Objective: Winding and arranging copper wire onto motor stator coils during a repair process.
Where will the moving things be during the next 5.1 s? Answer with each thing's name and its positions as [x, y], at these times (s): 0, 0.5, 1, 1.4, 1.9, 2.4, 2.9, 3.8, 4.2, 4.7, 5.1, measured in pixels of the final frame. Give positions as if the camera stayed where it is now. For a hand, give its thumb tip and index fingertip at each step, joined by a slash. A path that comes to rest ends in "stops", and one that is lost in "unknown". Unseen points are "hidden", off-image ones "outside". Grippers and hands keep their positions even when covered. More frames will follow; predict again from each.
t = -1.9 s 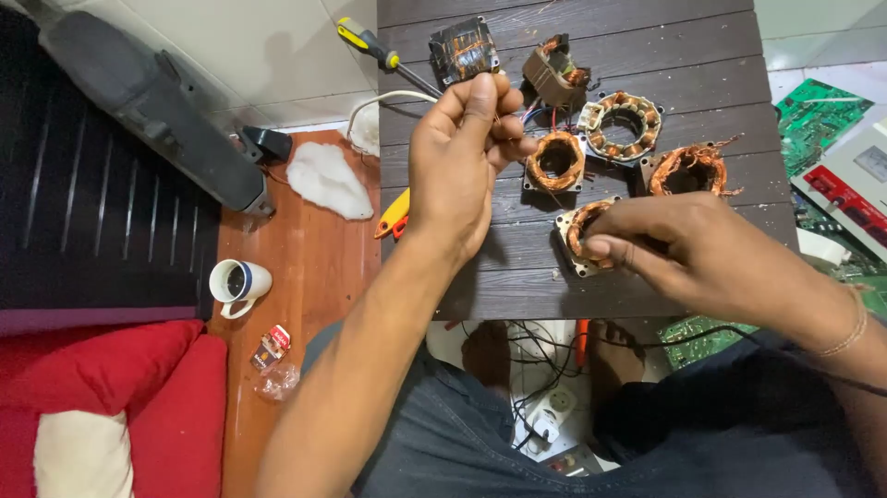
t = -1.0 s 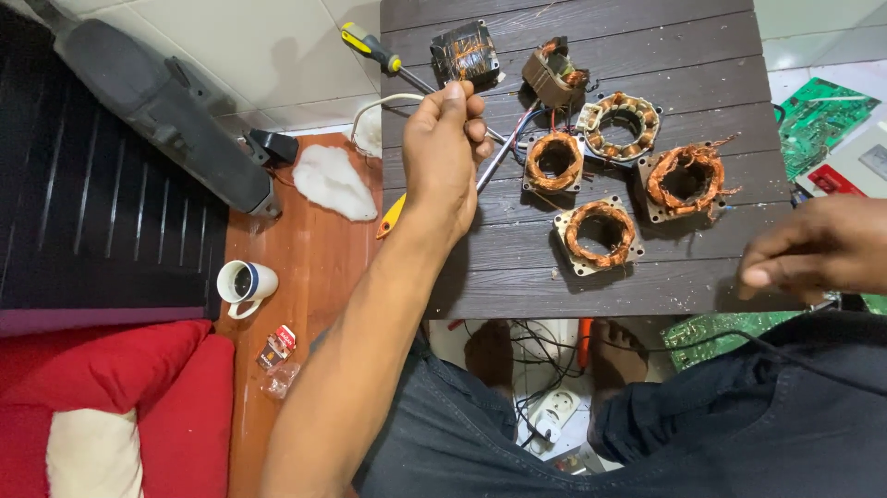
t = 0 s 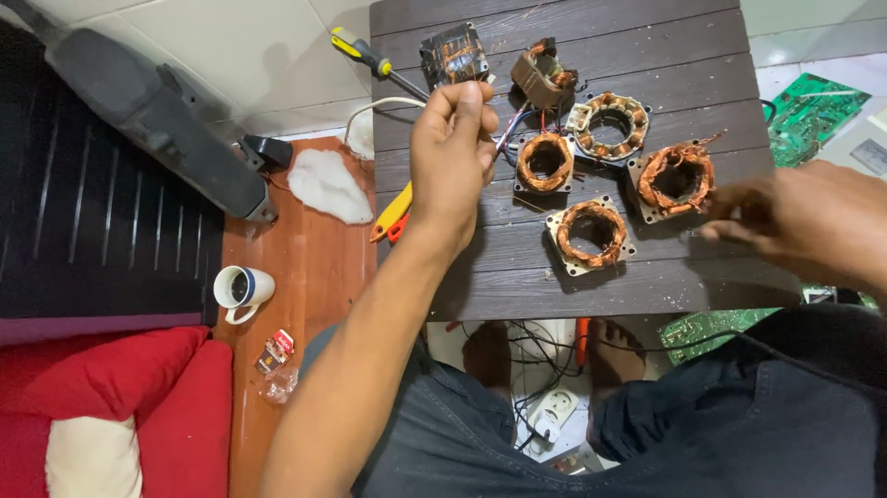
thin copper wire strands: [489, 137] [510, 123] [591, 175] [581, 176] [586, 167] [586, 171] [597, 166] [599, 163] [592, 183] [610, 170] [615, 175]
left hand: [472, 87]/[493, 96] [502, 95]/[520, 103] [582, 178]/[568, 196] [570, 176]/[554, 194] [565, 167]/[552, 186] [570, 164]/[555, 189] [592, 169]/[585, 178] [590, 169]/[586, 176] [586, 186]/[579, 207] [599, 181]/[588, 187] [607, 189]/[595, 193]
right hand: [703, 239]/[715, 230] [723, 174]/[729, 163] [607, 197]/[605, 169] [595, 198]/[588, 184] [610, 165]/[597, 145] [602, 182]/[603, 164] [604, 170]/[601, 169] [607, 175]/[608, 159] [609, 188]/[596, 179] [627, 159]/[638, 173] [626, 162]/[654, 196]

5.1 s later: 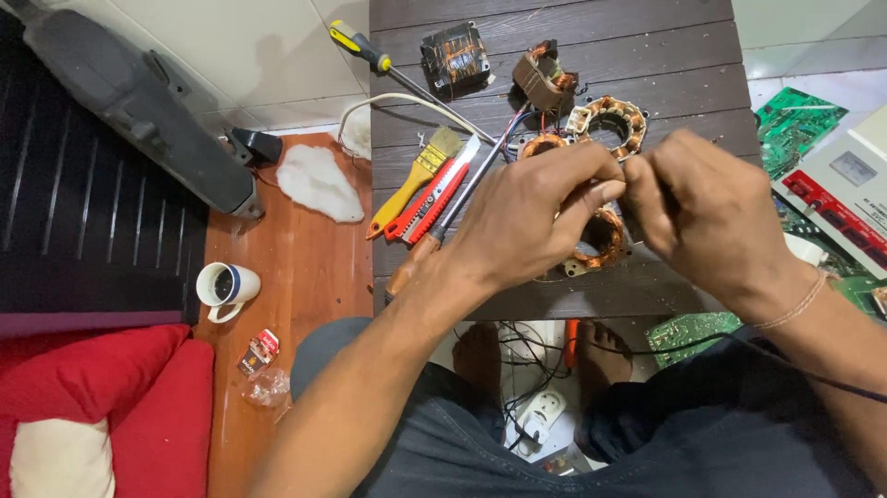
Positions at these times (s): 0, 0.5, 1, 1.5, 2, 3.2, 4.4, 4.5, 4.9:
thin copper wire strands: [621, 177] [610, 169] [543, 218] [546, 216] [548, 213] [563, 218] [557, 225] stops
left hand: [615, 190]/[602, 194] [600, 174]/[593, 174] [539, 195]/[526, 208] [531, 212]/[522, 219] [513, 213]/[520, 226] [558, 223]/[555, 219] [534, 221]/[544, 225] stops
right hand: [630, 164]/[657, 200] [621, 178]/[659, 220] [596, 211]/[604, 207] [595, 225]/[606, 217] [597, 228]/[607, 221] [580, 245]/[578, 226] [582, 240]/[579, 224] stops

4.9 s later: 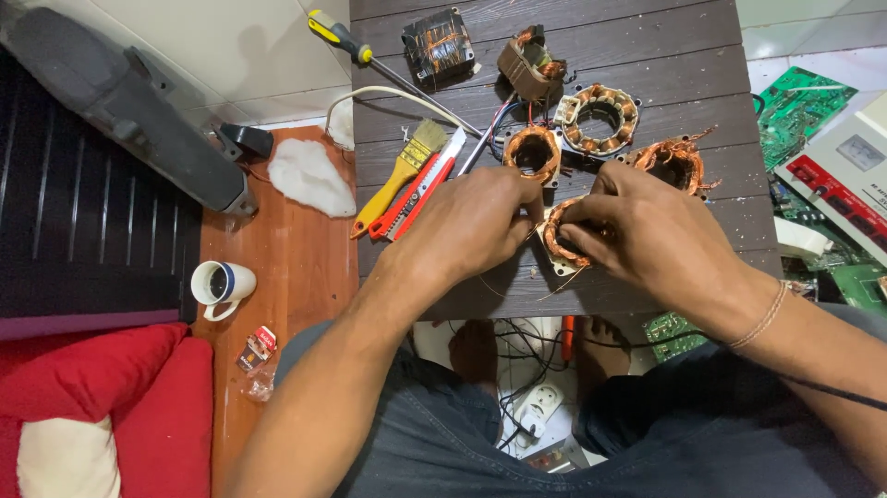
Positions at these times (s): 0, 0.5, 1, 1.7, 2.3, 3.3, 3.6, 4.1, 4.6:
thin copper wire strands: [539, 225] [526, 230] [551, 200] [547, 178] [561, 173] [577, 174] [573, 171] [584, 168] [594, 166]
left hand: [514, 219]/[527, 223] [519, 204]/[512, 217] [540, 201]/[532, 210] [532, 180]/[527, 189] [552, 176]/[549, 191] [565, 180]/[556, 186] [564, 173]/[554, 187] [565, 168]/[552, 172] [586, 177]/[576, 179]
right hand: [566, 235]/[569, 218] [563, 229]/[575, 211] [562, 212]/[567, 200] [555, 210]/[553, 169] [571, 192]/[570, 175] [594, 162]/[604, 180] [579, 189]/[586, 161] [600, 165]/[620, 207] [601, 156]/[607, 208]

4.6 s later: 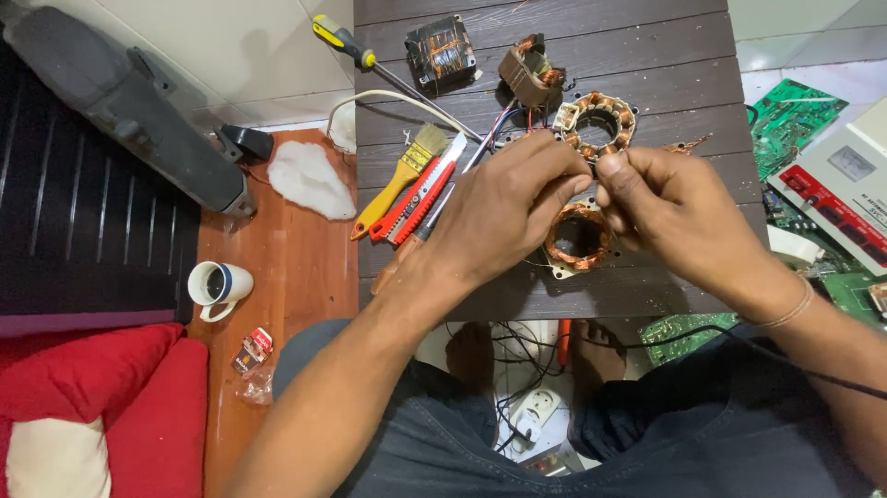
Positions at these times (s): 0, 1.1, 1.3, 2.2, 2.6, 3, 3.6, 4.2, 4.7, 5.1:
thin copper wire strands: [593, 170] [578, 188] [593, 187] [595, 182] [590, 183] [596, 183] [590, 172] [515, 231] [520, 232] [523, 232]
left hand: [585, 180]/[575, 182] [566, 177]/[561, 184] [582, 194]/[572, 193] [583, 193]/[569, 190] [578, 188]/[564, 187] [588, 187]/[576, 179] [580, 169]/[571, 166] [530, 205]/[517, 209] [530, 211]/[524, 218] [531, 217]/[522, 219]
right hand: [600, 161]/[606, 211] [595, 224]/[606, 211] [609, 186]/[625, 192] [612, 182]/[632, 193] [610, 195]/[618, 196] [611, 185]/[623, 205] [602, 185]/[627, 210] [592, 202]/[592, 193] [588, 218]/[593, 205] [585, 220]/[592, 207]

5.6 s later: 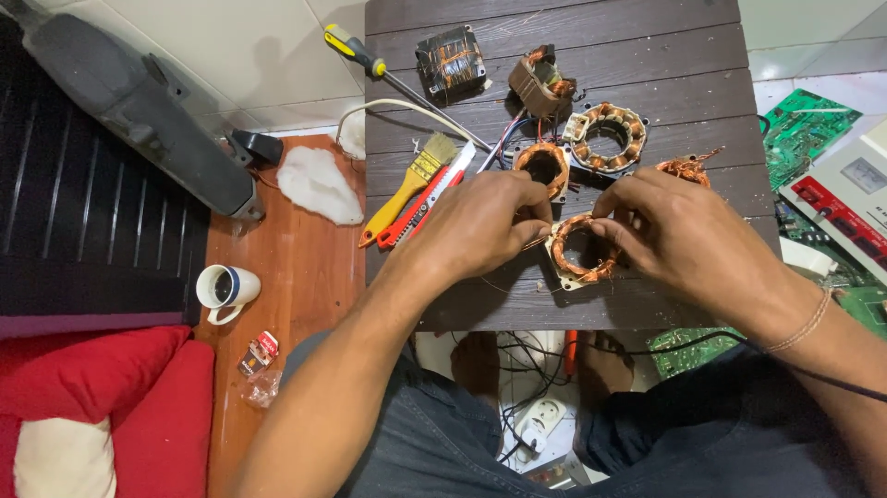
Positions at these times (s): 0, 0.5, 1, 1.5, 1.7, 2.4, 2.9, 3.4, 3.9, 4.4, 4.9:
thin copper wire strands: [535, 241] [542, 240] [538, 242] [543, 245] [545, 244] [541, 246] [542, 247] [559, 231] [551, 235] [542, 243] [551, 241]
left hand: [548, 227]/[539, 229] [548, 231]/[539, 231] [541, 223]/[549, 225] [524, 226]/[531, 235] [540, 227]/[549, 226] [545, 230]/[542, 229] [556, 241]/[550, 235] [554, 238]/[572, 222] [543, 223]/[550, 224] [550, 230]/[556, 230] [530, 227]/[537, 234]
right hand: [596, 233]/[602, 220] [597, 235]/[603, 221] [597, 234]/[603, 220] [597, 233]/[603, 220] [596, 235]/[604, 220] [598, 235]/[604, 221] [601, 235]/[606, 219] [604, 233]/[614, 234] [600, 232]/[613, 235] [602, 231]/[619, 232] [594, 231]/[619, 229]

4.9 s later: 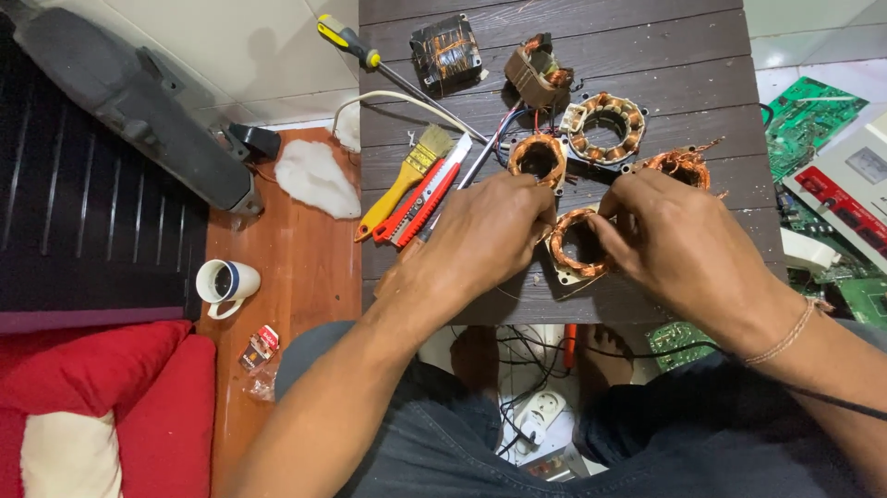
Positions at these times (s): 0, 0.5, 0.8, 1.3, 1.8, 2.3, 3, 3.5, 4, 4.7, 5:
thin copper wire strands: [546, 235] [548, 234] [548, 233] [548, 235] [542, 246] [564, 206] [592, 189] [588, 191] [591, 189] [597, 183] [593, 192]
left hand: [525, 221]/[532, 228] [544, 231]/[544, 241] [548, 230]/[546, 238] [544, 226]/[542, 228] [546, 233]/[540, 231] [557, 205]/[557, 215] [572, 196]/[565, 200] [577, 190]/[567, 206] [582, 192]/[570, 191] [580, 180]/[580, 196] [579, 192]/[568, 208]
right hand: [590, 224]/[615, 223] [566, 249]/[571, 231] [568, 242]/[578, 227] [576, 240]/[586, 230] [584, 235]/[593, 214] [567, 222]/[566, 198] [612, 185]/[639, 231] [596, 196]/[602, 173] [605, 187]/[625, 213] [593, 196]/[609, 187] [608, 188]/[610, 188]

